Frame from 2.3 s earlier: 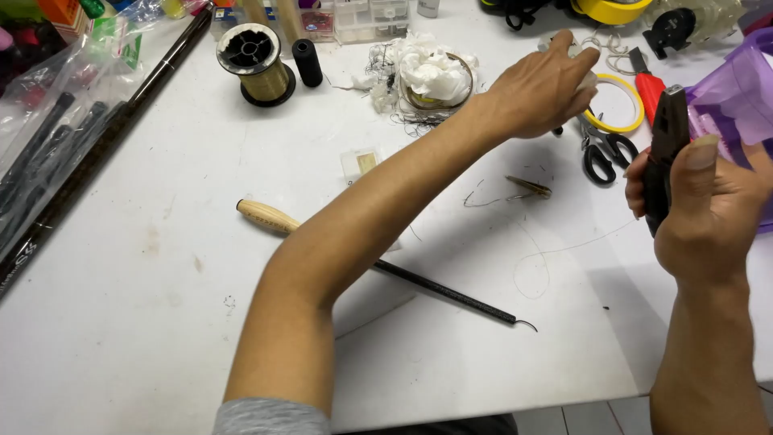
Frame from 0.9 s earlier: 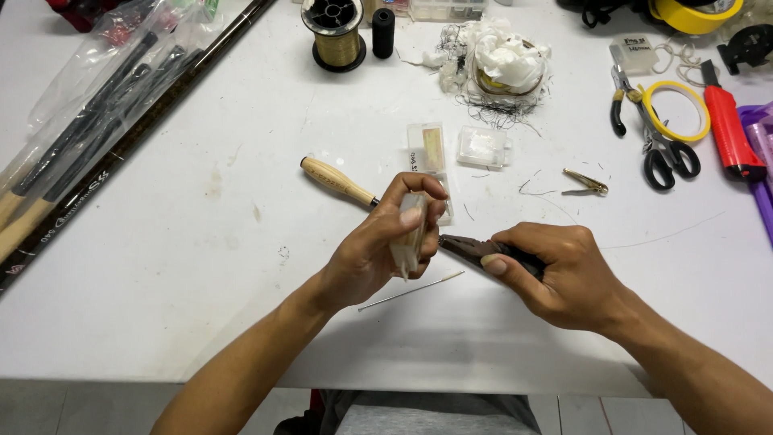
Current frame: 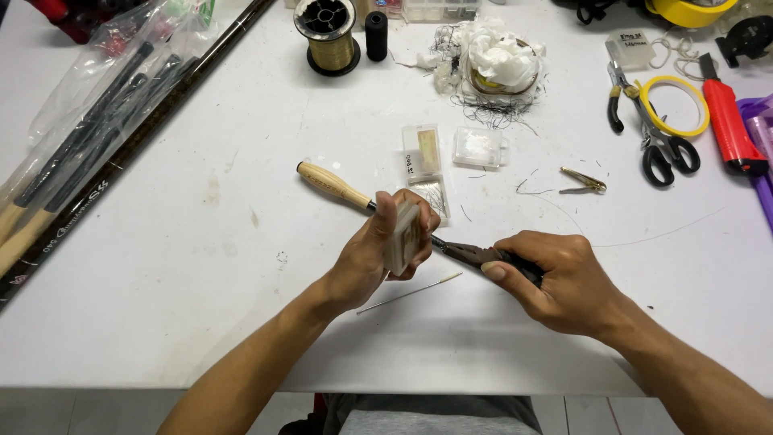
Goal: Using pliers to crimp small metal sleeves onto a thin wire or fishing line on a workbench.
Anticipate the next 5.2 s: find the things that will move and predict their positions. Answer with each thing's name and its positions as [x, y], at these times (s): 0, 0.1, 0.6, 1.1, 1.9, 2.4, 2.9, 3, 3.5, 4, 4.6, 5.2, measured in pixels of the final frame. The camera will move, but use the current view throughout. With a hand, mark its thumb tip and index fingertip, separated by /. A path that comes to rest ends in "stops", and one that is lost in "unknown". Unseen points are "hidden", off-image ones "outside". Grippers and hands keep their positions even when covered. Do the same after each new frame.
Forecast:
large black-handled combination pliers: [495, 260] [494, 260] [497, 264] [488, 275] [500, 274] [540, 242] [550, 243] [547, 249] [518, 265] [514, 254] [520, 251] [516, 261]
small translucent beige plastic box: [403, 238] [405, 236] [391, 249] [419, 251] hidden hidden [309, 273] stops
left hand: [375, 188]/[433, 224] [392, 196]/[434, 219] [404, 208]/[420, 217] [449, 210]/[463, 221] [467, 216]/[461, 226] [382, 229]/[373, 220] [411, 243]/[391, 226] [456, 240]/[441, 215] [463, 244]/[466, 225] [454, 240]/[458, 236] [453, 244]/[453, 232] [451, 254]/[455, 247]
right hand: [488, 257]/[489, 259] [489, 258]/[490, 260] [488, 264]/[491, 265] [481, 276]/[483, 276] [478, 282]/[496, 284] [518, 259]/[544, 227] [515, 257]/[589, 275] [511, 260]/[575, 280] [493, 284]/[549, 300] [488, 267]/[537, 287] [509, 246]/[552, 280] [496, 272]/[542, 290]

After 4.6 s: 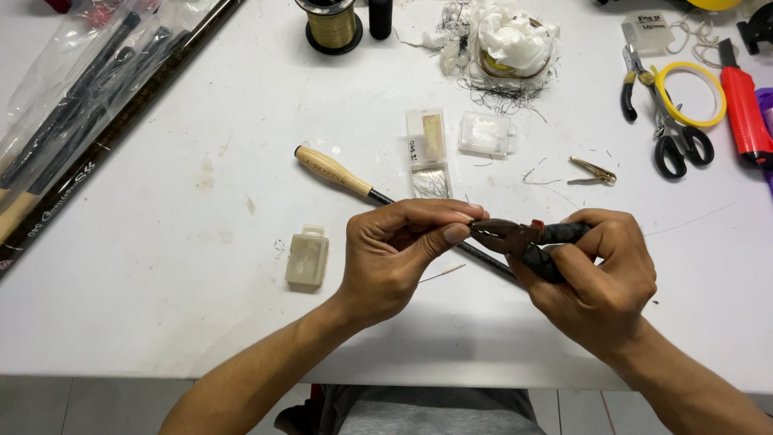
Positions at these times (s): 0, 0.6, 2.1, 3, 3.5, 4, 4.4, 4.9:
large black-handled combination pliers: [529, 242] [524, 251] [527, 248] [604, 219] [623, 201] [693, 139] [672, 149] [627, 154]
thin needle tool with a pale tip: [432, 277] [432, 277] [432, 277] [432, 277] [432, 277] [432, 277] [432, 277] [450, 279]
left hand: [463, 234]/[464, 222] [460, 244]/[465, 238] [461, 241]/[465, 233] [380, 150]/[383, 155] [387, 154]/[395, 161] [398, 165]/[393, 161] [445, 304]/[424, 282] [430, 278]/[420, 289]
right hand: [517, 236]/[561, 272] [503, 263]/[551, 282] [527, 231]/[565, 283] [565, 213]/[606, 241] [579, 198]/[619, 221] [651, 150]/[696, 199] [650, 161]/[667, 174] [620, 175]/[632, 188]

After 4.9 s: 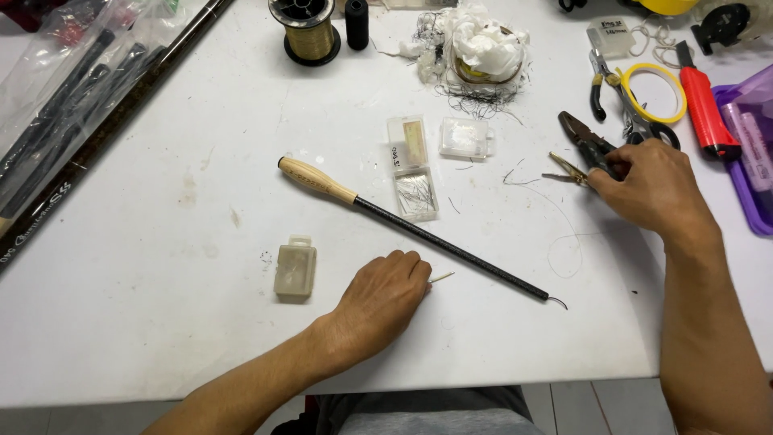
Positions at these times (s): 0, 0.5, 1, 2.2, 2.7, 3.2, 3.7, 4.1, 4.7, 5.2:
thin needle tool with a pale tip: [437, 279] [436, 290] [427, 290] [414, 266] [411, 262] [395, 225] [436, 247] [489, 247] [473, 240] [462, 235]
left hand: [419, 282]/[410, 293] [425, 283]/[416, 295] [434, 292]/[422, 291] [422, 270]/[427, 266] [426, 267]/[432, 265] [412, 228]/[425, 218] [436, 244]/[452, 229] [460, 242]/[475, 226] [452, 247]/[474, 231] [441, 241]/[454, 222]
right hand: [595, 172]/[607, 184] [549, 163]/[547, 155] [421, 195]/[417, 192] [415, 183]/[418, 186] [420, 184]/[420, 185] [441, 193]/[431, 181] [476, 233]/[479, 214] [488, 233]/[495, 222] [481, 238]/[484, 226] [512, 228]/[488, 230]

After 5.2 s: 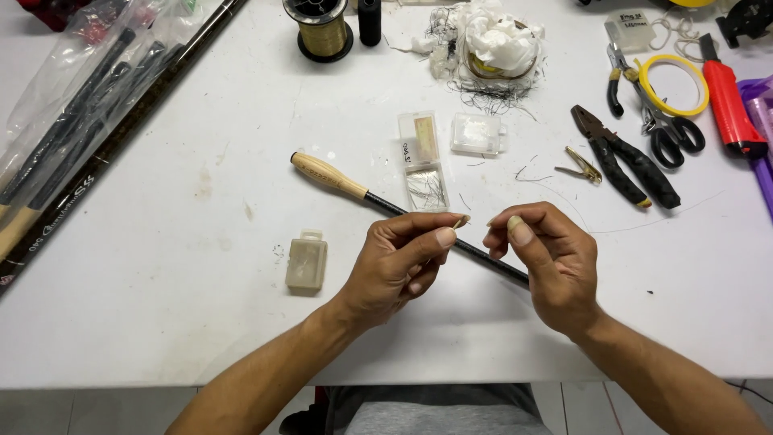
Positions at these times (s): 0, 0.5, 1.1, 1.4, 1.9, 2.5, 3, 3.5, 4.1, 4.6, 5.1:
large black-handled combination pliers: [618, 156] [618, 156] [618, 156] [618, 156] [618, 156] [617, 155] [638, 117] [541, 252] [515, 265] stops
thin needle tool with a pale tip: [457, 225] [470, 234] hidden hidden hidden [437, 219] [443, 227] hidden hidden hidden hidden
left hand: [445, 236]/[459, 217] [464, 247]/[475, 232] [458, 257]/[488, 244] [462, 260]/[490, 243] [468, 263]/[484, 248] [429, 236]/[435, 219] [433, 245]/[439, 228] [434, 255]/[440, 242] [434, 260]/[444, 253] stops
right hand: [518, 224]/[493, 226] [494, 246]/[476, 225] [482, 256]/[468, 245] [481, 251]/[468, 251] [483, 249]/[473, 253] [612, 150]/[632, 129] [646, 131]/[647, 117] [518, 268]/[570, 263] [501, 289]/[552, 290] [500, 288]/[555, 292] [500, 292]/[558, 293]

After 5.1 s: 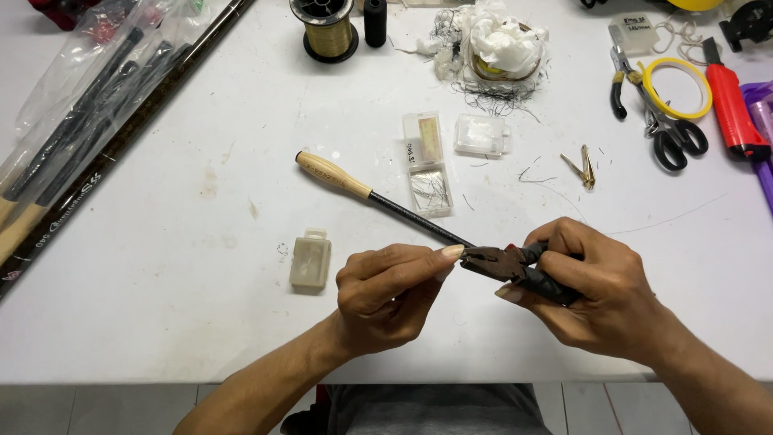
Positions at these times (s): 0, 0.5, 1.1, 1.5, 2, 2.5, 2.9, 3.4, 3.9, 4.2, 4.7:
large black-handled combination pliers: [519, 267] [522, 270] [522, 265] [518, 281] [520, 268] [526, 266] [517, 283] [520, 283] [539, 281] [561, 267] [547, 253]
thin needle tool with a pale tip: hidden hidden [414, 234] [433, 236] [434, 236] [436, 235] [437, 235] [438, 237] [434, 258] [431, 270] [426, 292]
left hand: [442, 261]/[450, 253] [435, 262]/[452, 259] [447, 259]/[450, 255] [442, 257]/[452, 259] [440, 257]/[447, 256] [442, 256]/[446, 251] [444, 258]/[454, 257] [444, 258]/[457, 257] [460, 256]/[470, 250] [440, 286]/[442, 295] [354, 257]/[300, 225]
right hand: [504, 289]/[563, 291] [517, 268]/[565, 284] [517, 265]/[567, 284] [503, 303]/[549, 307] [509, 270]/[565, 293] [507, 277]/[564, 294] [501, 306]/[544, 313] [495, 306]/[550, 301] [551, 285]/[526, 292] [577, 268]/[552, 281] [549, 254]/[533, 258]

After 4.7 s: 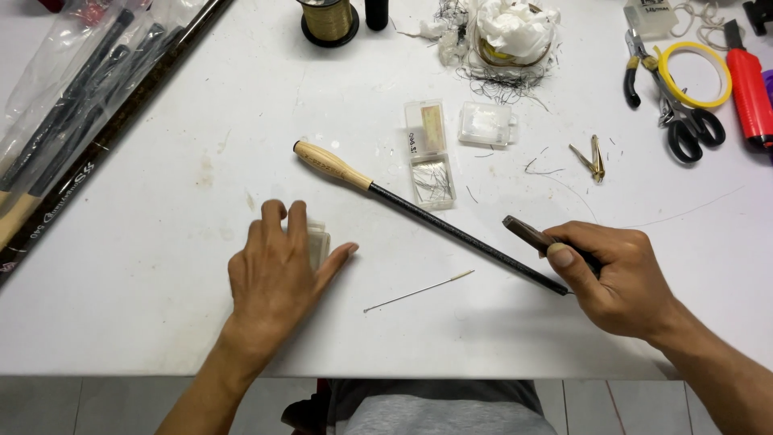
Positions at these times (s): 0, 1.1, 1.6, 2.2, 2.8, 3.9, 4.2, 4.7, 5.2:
large black-handled combination pliers: [553, 248] [522, 287] [516, 251] [556, 231] [528, 253] [534, 239] [532, 249] [533, 253] [575, 224]
small translucent beige plastic box: [315, 248] [431, 286] [454, 201] [315, 255] stops
left hand: [353, 248]/[297, 215] [473, 239]/[489, 246] [465, 201]/[450, 194] [424, 222]/[403, 205] [470, 224]/[478, 208] [463, 233]/[464, 224] [463, 243]/[469, 238] [471, 258]/[470, 245] [395, 157]/[404, 154]
right hand: [555, 248]/[537, 251] [526, 299]/[510, 284] [492, 254]/[496, 258] [525, 241]/[584, 260] [505, 274]/[562, 287] [525, 229]/[572, 274] [506, 252]/[559, 276] [504, 262]/[555, 278] [541, 231]/[575, 249]

